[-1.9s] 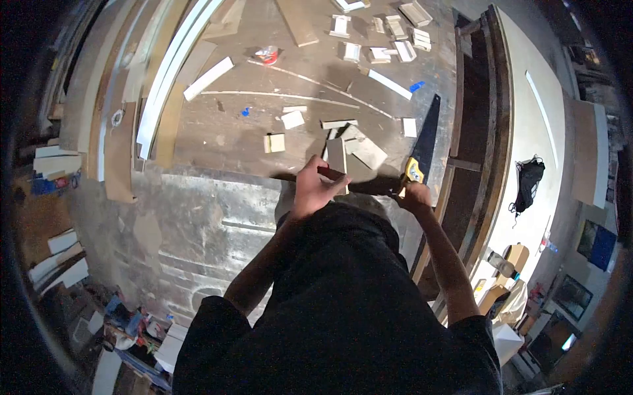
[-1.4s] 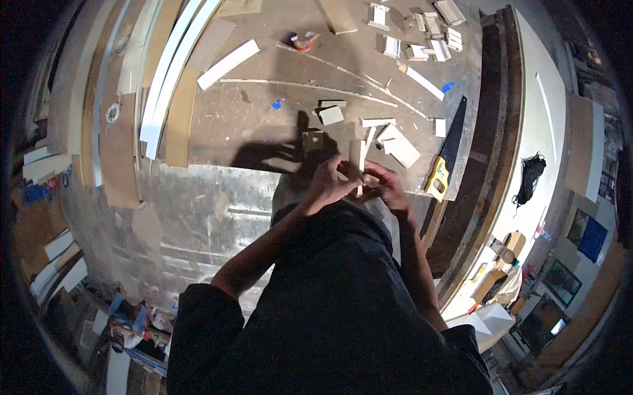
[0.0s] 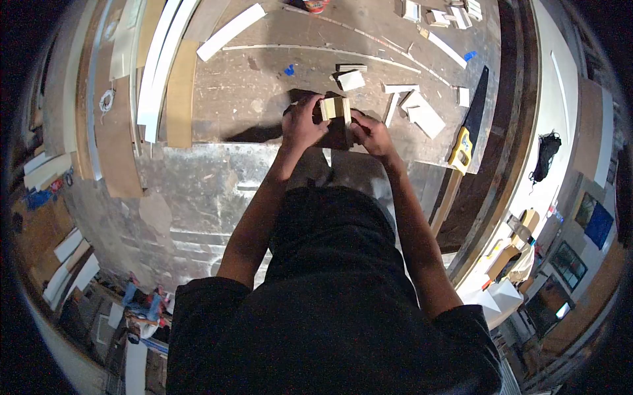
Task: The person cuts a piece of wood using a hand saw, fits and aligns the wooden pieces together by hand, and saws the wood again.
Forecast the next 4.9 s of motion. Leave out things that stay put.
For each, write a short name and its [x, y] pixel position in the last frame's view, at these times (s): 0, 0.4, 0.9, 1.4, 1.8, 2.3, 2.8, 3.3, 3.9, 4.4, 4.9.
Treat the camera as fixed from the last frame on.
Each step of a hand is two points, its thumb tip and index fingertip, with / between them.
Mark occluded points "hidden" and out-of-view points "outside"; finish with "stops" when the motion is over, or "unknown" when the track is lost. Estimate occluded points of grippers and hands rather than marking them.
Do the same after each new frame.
flat light wood strip: [347, 112] [348, 113] [347, 112] [348, 111] [348, 110] [373, 123] [376, 135] [384, 138] [377, 120] [356, 114] [349, 115]
left hand: [327, 122]/[321, 98] [326, 122]/[321, 99] [325, 121]/[322, 97] [323, 121]/[322, 96] [320, 121]/[320, 96] [341, 145]/[328, 102] [361, 131]/[358, 123] [375, 133]/[372, 125] [362, 119]/[353, 108] [329, 135]/[316, 94] [327, 121]/[318, 97]
right hand: [351, 127]/[349, 113] [353, 125]/[351, 109] [346, 125]/[348, 107] [346, 126]/[347, 113] [344, 126]/[346, 115] [378, 123]/[377, 125] [412, 130]/[428, 130] [388, 154]/[401, 133] [382, 143]/[375, 146] [356, 126]/[360, 120] [347, 130]/[351, 115]

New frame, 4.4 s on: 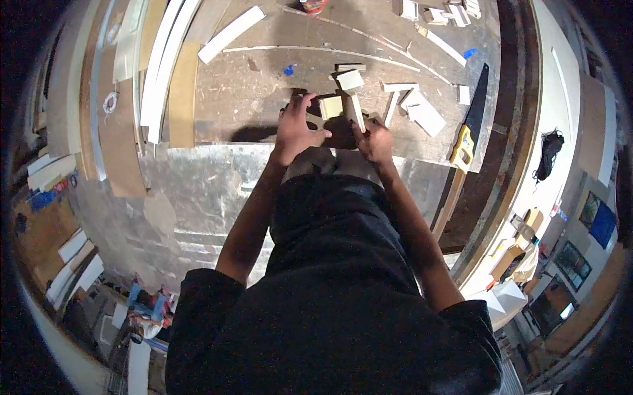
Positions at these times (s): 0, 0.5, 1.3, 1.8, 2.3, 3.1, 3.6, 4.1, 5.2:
flat light wood strip: [355, 113] [349, 114] [349, 111] [347, 111] [355, 116] [448, 169] [461, 162] [457, 136] [545, 89]
thick wooden sanding block: [424, 114] [424, 114] [424, 114] [424, 114] [424, 114] [424, 114] [424, 114] [449, 106] [495, 143]
left hand: [329, 133]/[315, 93] [327, 120]/[317, 96] [324, 120]/[318, 97] [322, 118]/[316, 96] [324, 123]/[315, 94] [445, 179]/[439, 172] [453, 172]/[449, 171] [456, 144]/[452, 133] [548, 114]/[540, 95]
right hand: [356, 125]/[359, 118] [346, 129]/[351, 114] [345, 122]/[352, 102] [345, 124]/[347, 105] [357, 118]/[359, 113] [451, 177]/[450, 171] [480, 145]/[470, 143] [451, 124]/[465, 106] [506, 187]/[514, 138]

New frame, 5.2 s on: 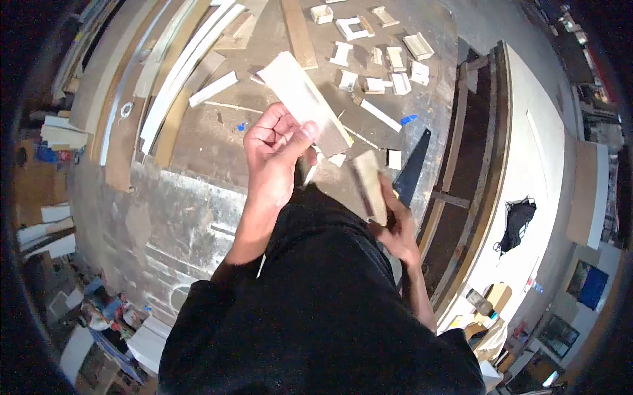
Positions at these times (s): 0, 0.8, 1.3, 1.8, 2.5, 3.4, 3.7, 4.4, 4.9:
flat light wood strip: [305, 103] [294, 103] [317, 141] [348, 175] [350, 174] [251, 132] [241, 133] [215, 120] [178, 128]
thick wooden sanding block: [369, 188] [351, 206] [387, 172] [378, 173] [402, 184] [339, 184] [294, 175] [249, 183] [280, 213]
left hand: [312, 122]/[307, 110] [309, 127]/[294, 112] [344, 154]/[327, 118] [353, 152]/[381, 137] [333, 117]/[370, 107] [234, 92]/[262, 84] [209, 99]/[249, 86] [188, 111]/[218, 102] [140, 108]/[165, 105]
right hand: [371, 227]/[382, 178] [356, 250]/[365, 197] [358, 222]/[410, 160] [346, 229]/[402, 159] [383, 232]/[425, 174] [305, 239]/[366, 180] [260, 234]/[317, 165] [232, 250]/[276, 173] [267, 258]/[294, 203]

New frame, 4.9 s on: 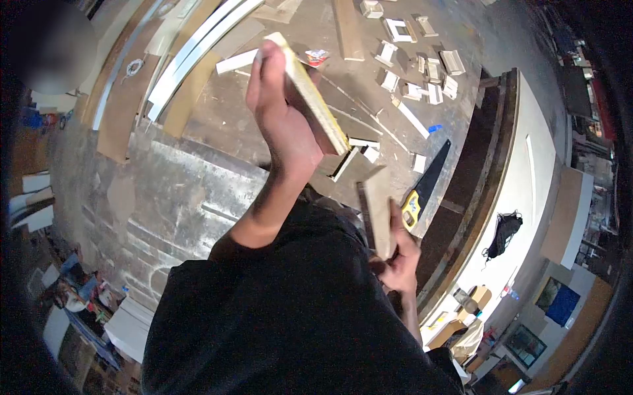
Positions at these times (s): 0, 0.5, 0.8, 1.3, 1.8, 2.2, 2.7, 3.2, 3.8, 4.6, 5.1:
flat light wood strip: [309, 96] [326, 96] [300, 95] [326, 128] [301, 161] [331, 177] [338, 171] [333, 178] [331, 168] [314, 154] [310, 152]
thick wooden sanding block: [376, 211] [365, 173] [380, 190] [389, 173] [384, 170] [382, 175] stops
left hand: [251, 48]/[288, 58] [296, 72]/[308, 76] [246, 62]/[276, 61] [297, 93]/[284, 78] [287, 144]/[284, 128] [327, 160]/[332, 155] [327, 182]/[321, 166] [309, 160]/[308, 144] [319, 141]/[320, 136] [282, 155]/[280, 139] [284, 158]/[280, 138]
right hand: [360, 258]/[387, 203] [343, 233]/[383, 164] [356, 242]/[390, 184] [377, 194]/[399, 177] [365, 182]/[389, 185] [342, 182]/[343, 160] [348, 168]/[342, 168] [335, 168]/[320, 174] [331, 174]/[328, 172] [314, 165]/[318, 162] [307, 165]/[311, 159]

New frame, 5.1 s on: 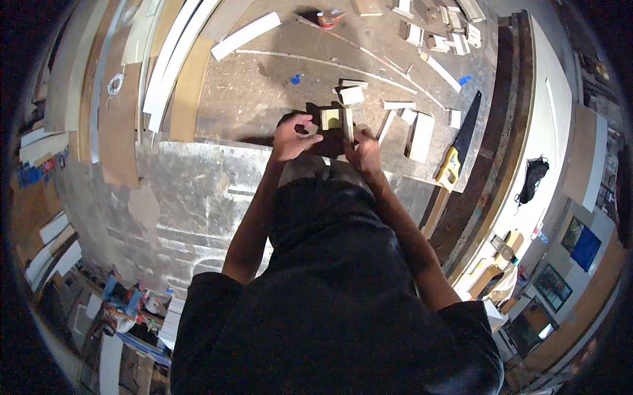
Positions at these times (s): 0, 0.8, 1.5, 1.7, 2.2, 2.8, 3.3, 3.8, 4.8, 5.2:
hand saw with yellow handle: [460, 143] [460, 143] [460, 143] [460, 143] [460, 143] [460, 143] [460, 143] [460, 143] [463, 137] [493, 161]
flat light wood strip: [347, 126] [346, 126] [346, 127] [346, 125] [348, 121] [400, 180] [442, 181] [482, 190] [477, 162] [487, 161]
left hand: [321, 138]/[310, 116] [323, 141]/[310, 118] [322, 141]/[310, 119] [321, 141]/[311, 121] [321, 139]/[311, 120] [400, 170]/[403, 158] [443, 186]/[440, 179] [480, 189]/[475, 187] [474, 162]/[466, 162] [486, 162]/[478, 159]
right hand: [347, 141]/[350, 134] [343, 143]/[346, 132] [340, 140]/[346, 129] [342, 134]/[349, 131] [343, 129]/[354, 132] [394, 182]/[393, 176] [443, 193]/[442, 193] [492, 183]/[485, 182] [446, 180]/[447, 171] [484, 195]/[488, 193]

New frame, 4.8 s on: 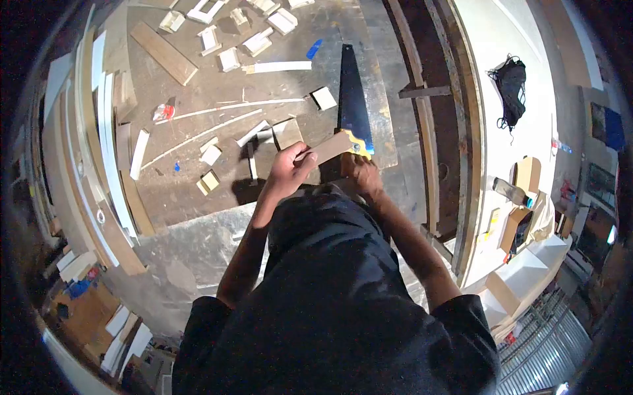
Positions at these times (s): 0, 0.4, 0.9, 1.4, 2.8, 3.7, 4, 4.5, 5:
hand saw with yellow handle: [352, 109] [388, 118] [429, 117] [415, 113] [413, 114] [427, 121] [421, 126] [420, 120] [421, 129]
flat light wood strip: [326, 149] [340, 138] [403, 127] [407, 124] [401, 125] [402, 123] [407, 123] stops
left hand: [315, 154]/[311, 158] [332, 143]/[326, 144] [397, 128]/[392, 122] [401, 124]/[399, 117] [385, 103]/[383, 95] [384, 100]/[377, 94] [378, 103]/[374, 95] [382, 102]/[379, 94] [386, 106]/[381, 97]
right hand: [349, 169]/[347, 158] [386, 170]/[392, 165] [428, 123]/[432, 125] [412, 121]/[415, 120] [407, 124]/[417, 124] [440, 151]/[435, 157] [430, 159]/[426, 159] [429, 142]/[425, 142] [432, 157]/[428, 158]

